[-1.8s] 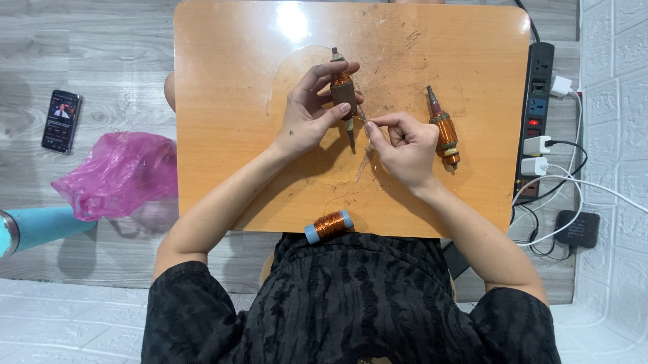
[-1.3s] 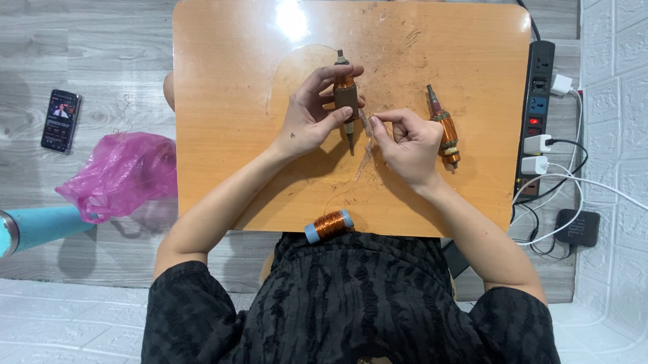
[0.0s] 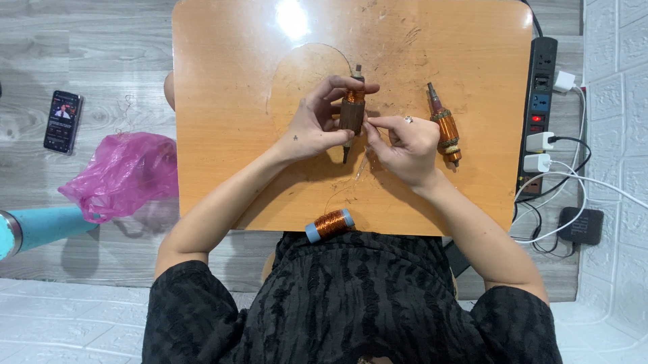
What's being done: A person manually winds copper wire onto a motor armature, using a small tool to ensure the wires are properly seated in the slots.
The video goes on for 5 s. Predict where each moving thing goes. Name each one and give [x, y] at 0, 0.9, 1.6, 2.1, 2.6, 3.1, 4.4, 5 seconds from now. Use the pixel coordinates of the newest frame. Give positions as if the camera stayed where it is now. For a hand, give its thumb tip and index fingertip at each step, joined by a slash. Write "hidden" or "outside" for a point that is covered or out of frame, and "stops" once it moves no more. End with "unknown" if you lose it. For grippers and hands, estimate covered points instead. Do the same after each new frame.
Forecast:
copper-wound motor armature: [352, 113] [356, 126] [356, 127] [355, 127] [356, 124] [356, 121] [356, 118] [355, 115]
left hand: [353, 131]/[362, 82] [352, 144]/[373, 101] [352, 143]/[374, 100] [346, 139]/[370, 99] [358, 130]/[370, 94] [357, 127]/[367, 78] [358, 126]/[374, 85] [357, 120]/[372, 82]

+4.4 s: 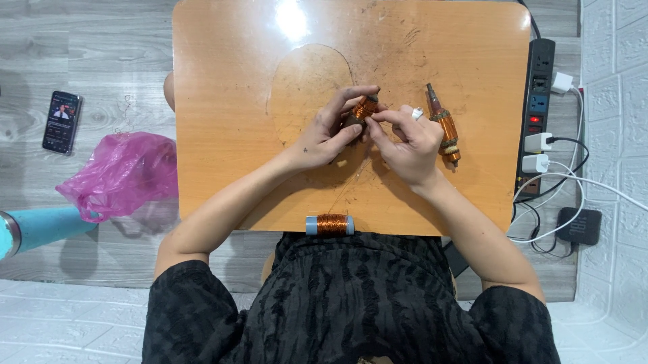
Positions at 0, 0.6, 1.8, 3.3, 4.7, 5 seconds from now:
copper-wound motor armature: [356, 118] [355, 115] [350, 116] [353, 117] [329, 91] [330, 92]
thin copper wire strand: [368, 118] [367, 121] [363, 119] [366, 112] [343, 148] [343, 148]
left hand: [358, 126]/[374, 86] [358, 120]/[372, 82] [351, 114]/[362, 75] [354, 110]/[368, 82] [331, 84]/[322, 48] [333, 85]/[323, 48]
right hand: [368, 115]/[375, 117] [367, 118]/[374, 120] [371, 121]/[363, 118] [371, 114]/[366, 112] [355, 148]/[350, 149] [354, 147]/[349, 148]

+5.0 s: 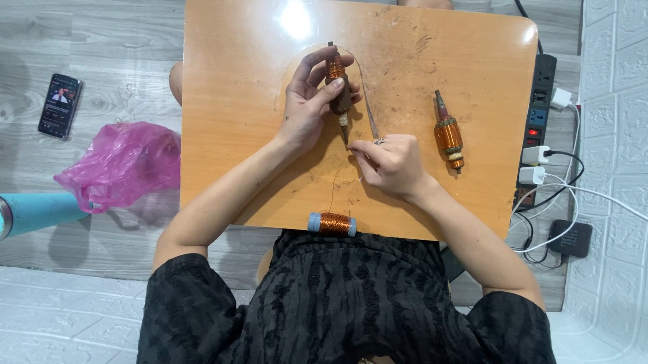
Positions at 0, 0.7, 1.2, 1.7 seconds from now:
thin copper wire strand: [348, 149] [359, 139] stops
left hand: [342, 85]/[335, 48] [337, 80]/[318, 35] [335, 74]/[341, 53] [346, 100]/[339, 45]
right hand: [359, 148]/[354, 149] [370, 142]/[364, 139] stops

